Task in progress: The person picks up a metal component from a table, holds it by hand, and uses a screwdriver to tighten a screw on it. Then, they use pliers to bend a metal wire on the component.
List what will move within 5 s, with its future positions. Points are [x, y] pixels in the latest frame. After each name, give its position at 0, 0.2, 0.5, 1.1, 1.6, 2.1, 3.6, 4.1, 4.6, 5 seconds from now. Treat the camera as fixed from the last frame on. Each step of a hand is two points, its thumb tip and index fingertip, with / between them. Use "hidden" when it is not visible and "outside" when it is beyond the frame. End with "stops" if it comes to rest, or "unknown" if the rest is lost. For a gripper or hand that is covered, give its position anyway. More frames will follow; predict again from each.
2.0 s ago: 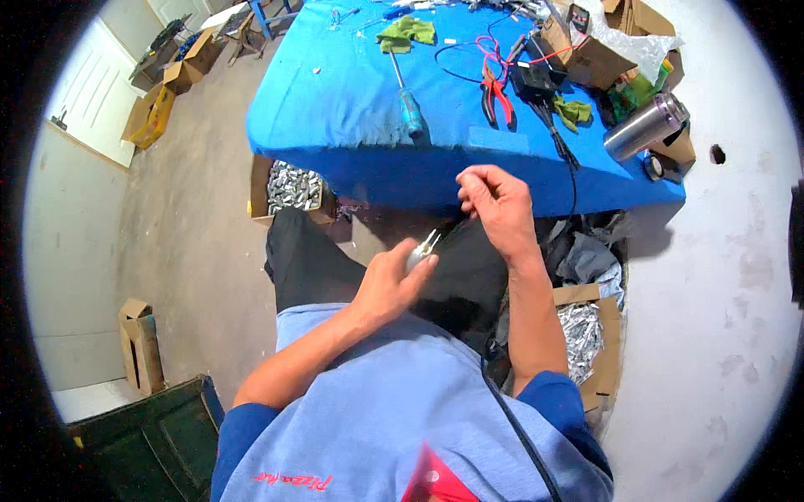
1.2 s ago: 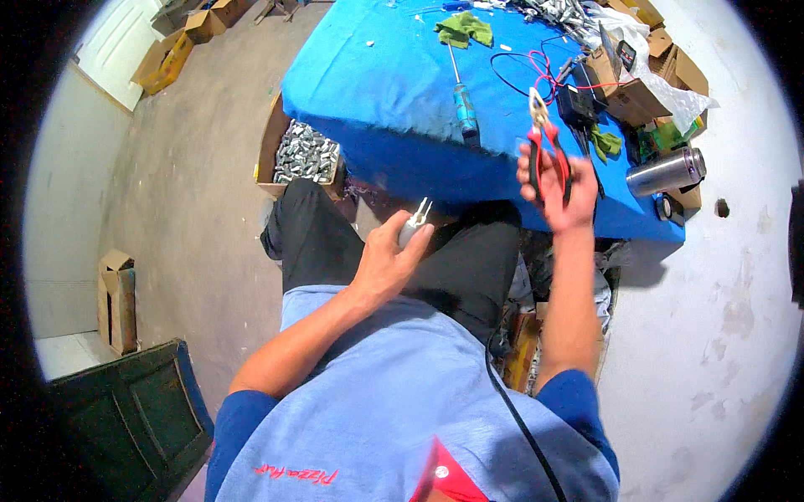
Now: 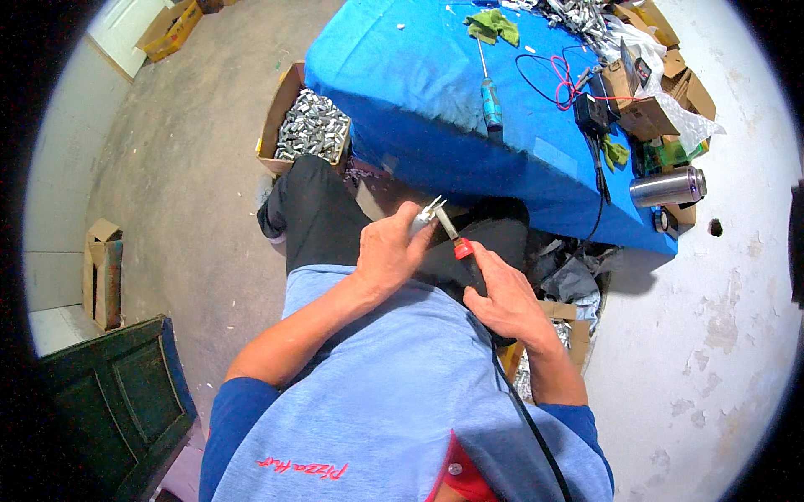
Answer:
red and black pliers: [465, 252] [464, 252] [461, 253] [487, 268] [474, 262] [457, 260] [465, 259] [479, 260] [473, 271] [478, 271]
small silver metal component with prongs: [422, 220] [421, 219] [417, 219] [437, 222] [410, 214] [412, 223] [419, 226] [415, 230] [418, 233] [417, 242]
left hand: [431, 221]/[419, 218] [431, 221]/[418, 218] [431, 224]/[417, 220] [456, 232]/[461, 239] [427, 216]/[416, 220] [423, 231]/[416, 224] [433, 232]/[422, 227] [435, 238]/[429, 236] [435, 236]/[430, 248] [438, 252]/[435, 247]
right hand: [471, 289]/[472, 242] [473, 289]/[470, 245] [470, 286]/[462, 250] [506, 314]/[459, 295] [484, 305]/[467, 264] [469, 298]/[474, 255] [477, 302]/[458, 275] [507, 299]/[469, 278] [504, 304]/[461, 289] [505, 303]/[464, 288]

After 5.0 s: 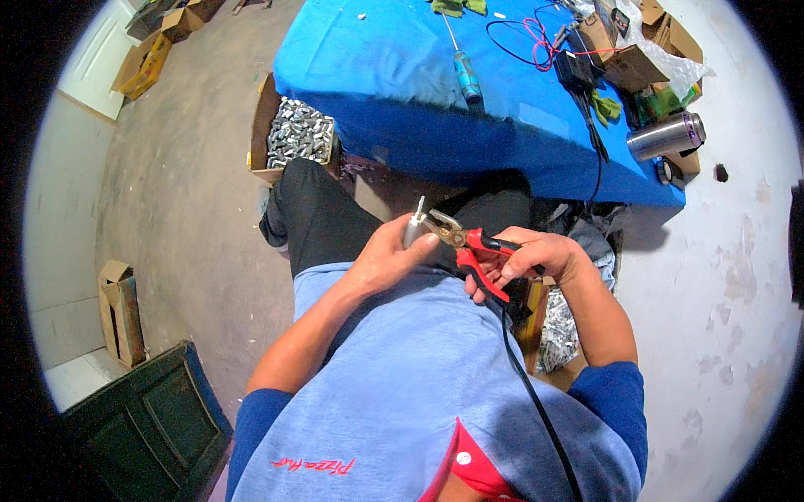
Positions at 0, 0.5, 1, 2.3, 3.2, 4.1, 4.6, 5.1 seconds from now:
right hand: [510, 278]/[466, 267] [507, 283]/[469, 277] [498, 292]/[467, 280] [506, 293]/[474, 286] [505, 290]/[477, 285] [500, 294]/[477, 289] [501, 294]/[475, 286] [511, 284]/[484, 280]

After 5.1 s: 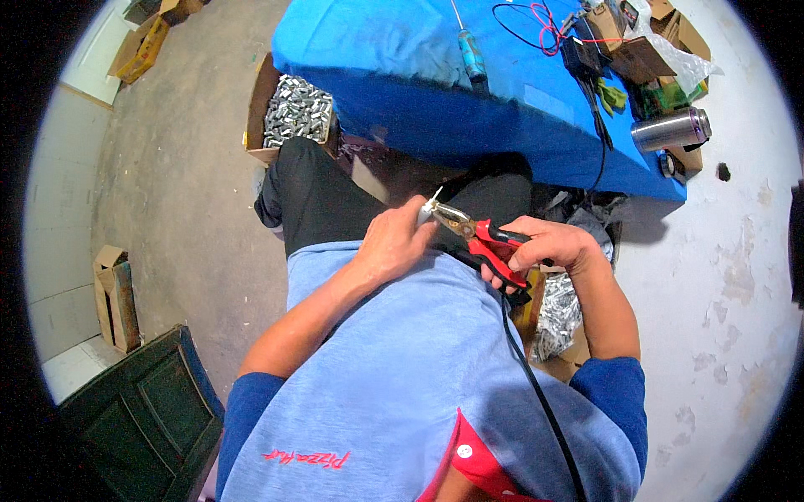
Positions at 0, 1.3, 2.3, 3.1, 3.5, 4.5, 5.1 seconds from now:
right hand: [512, 268]/[484, 264] [498, 280]/[478, 270] [500, 281]/[478, 273] [504, 279]/[476, 268] [504, 282]/[478, 271] [516, 282]/[480, 267] [508, 276]/[479, 267]

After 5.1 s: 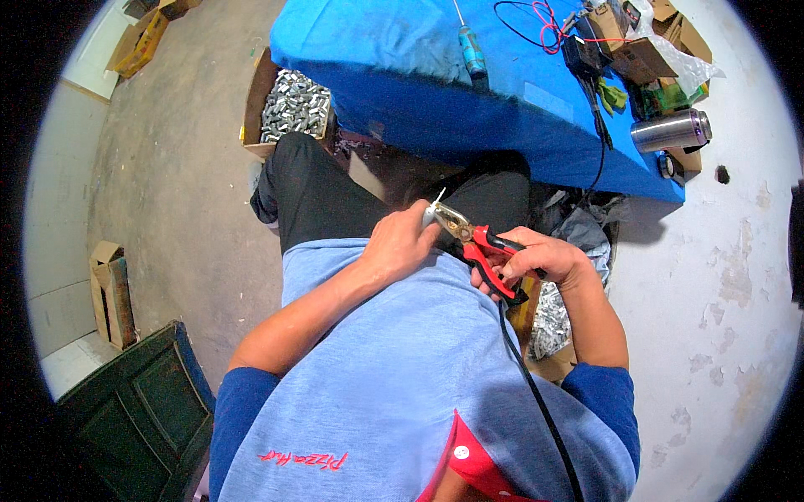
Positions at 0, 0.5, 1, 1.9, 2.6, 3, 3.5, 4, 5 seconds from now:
red and black pliers: [479, 243] [477, 244] [478, 243] [466, 178] [440, 186] [435, 201] [477, 252] [462, 248] [461, 244]
small silver metal component with prongs: [430, 213] [429, 212] [428, 211] [427, 220] [425, 229] [423, 229] [415, 213] stops
left hand: [436, 227]/[426, 218] [437, 224]/[427, 215] [435, 223]/[424, 214] [436, 231]/[425, 225] [439, 236]/[429, 227] [439, 237]/[430, 234] [432, 220]/[416, 224] [424, 214]/[414, 215] [429, 209]/[413, 215]
right hand: [506, 274]/[477, 265] [502, 271]/[477, 271] [498, 271]/[471, 267] [457, 211]/[453, 194] [442, 213]/[426, 189] [437, 219]/[425, 177] [506, 291]/[465, 261] [490, 278]/[457, 263] [485, 272]/[456, 258]

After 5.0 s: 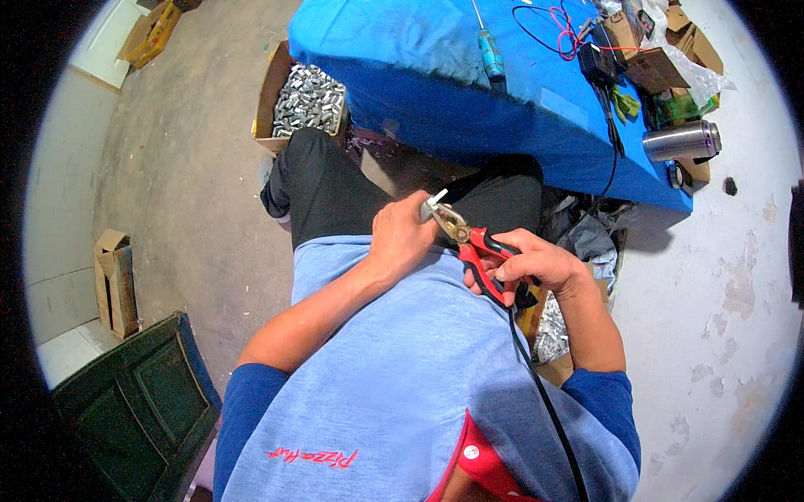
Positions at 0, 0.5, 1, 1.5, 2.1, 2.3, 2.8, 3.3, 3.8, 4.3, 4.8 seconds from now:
red and black pliers: [475, 246] [474, 247] [476, 244] [474, 247] [476, 245] [473, 244] [475, 247] [481, 224] [479, 234] [467, 227] [540, 174]
small silver metal component with prongs: [427, 208] [426, 209] [429, 210] [429, 210] [428, 210] [426, 209] [427, 210] [434, 200] [431, 205] [423, 203] [462, 210]
left hand: [444, 209]/[428, 215] [442, 211]/[425, 212] [437, 217]/[427, 212] [447, 213]/[430, 215] [436, 218]/[426, 213] [436, 217]/[425, 213] [431, 218]/[424, 210] [445, 207]/[432, 206] [445, 216]/[442, 220] [434, 206]/[421, 225] [473, 224]/[453, 245]
right hand: [499, 274]/[469, 259] [497, 274]/[469, 261] [501, 271]/[471, 259] [500, 273]/[468, 260] [503, 266]/[469, 256] [497, 267]/[467, 257] [495, 268]/[466, 260] [485, 253]/[491, 216] [488, 259]/[474, 240] [481, 257]/[477, 231] [530, 199]/[519, 177]

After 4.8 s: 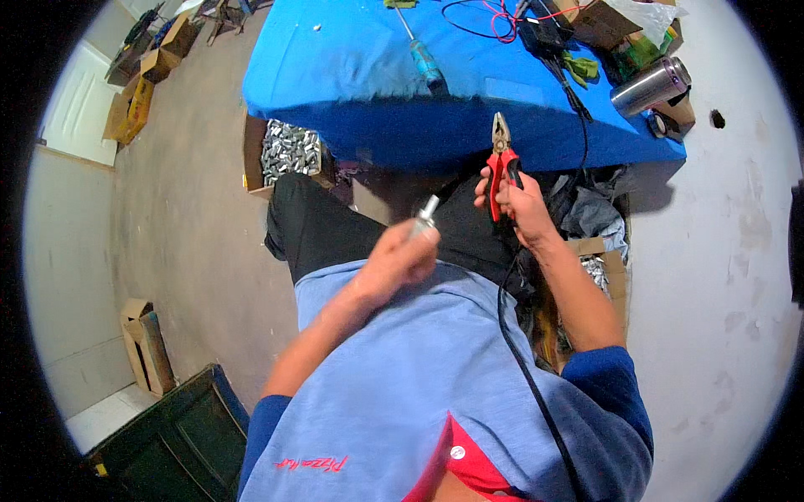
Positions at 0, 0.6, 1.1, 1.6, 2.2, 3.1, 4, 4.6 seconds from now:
red and black pliers: [504, 164] [462, 219] [447, 237] [453, 234] [465, 194] [429, 226] [411, 195] [421, 187]
small silver metal component with prongs: [423, 221] [394, 222] [401, 225] [404, 227] [418, 235] [391, 238] [409, 243] [408, 233]
left hand: [436, 231]/[424, 255] [397, 224]/[405, 246] [408, 228]/[409, 245] [415, 230]/[417, 244] [433, 241]/[430, 262] [387, 211]/[397, 252] [399, 211]/[416, 252] [417, 234]/[416, 251]
right hand: [499, 192]/[484, 173] [478, 259]/[453, 236] [470, 268]/[446, 244] [477, 263]/[454, 240] [472, 219]/[469, 182] [446, 259]/[429, 239] [419, 227]/[400, 193] [422, 222]/[411, 198]

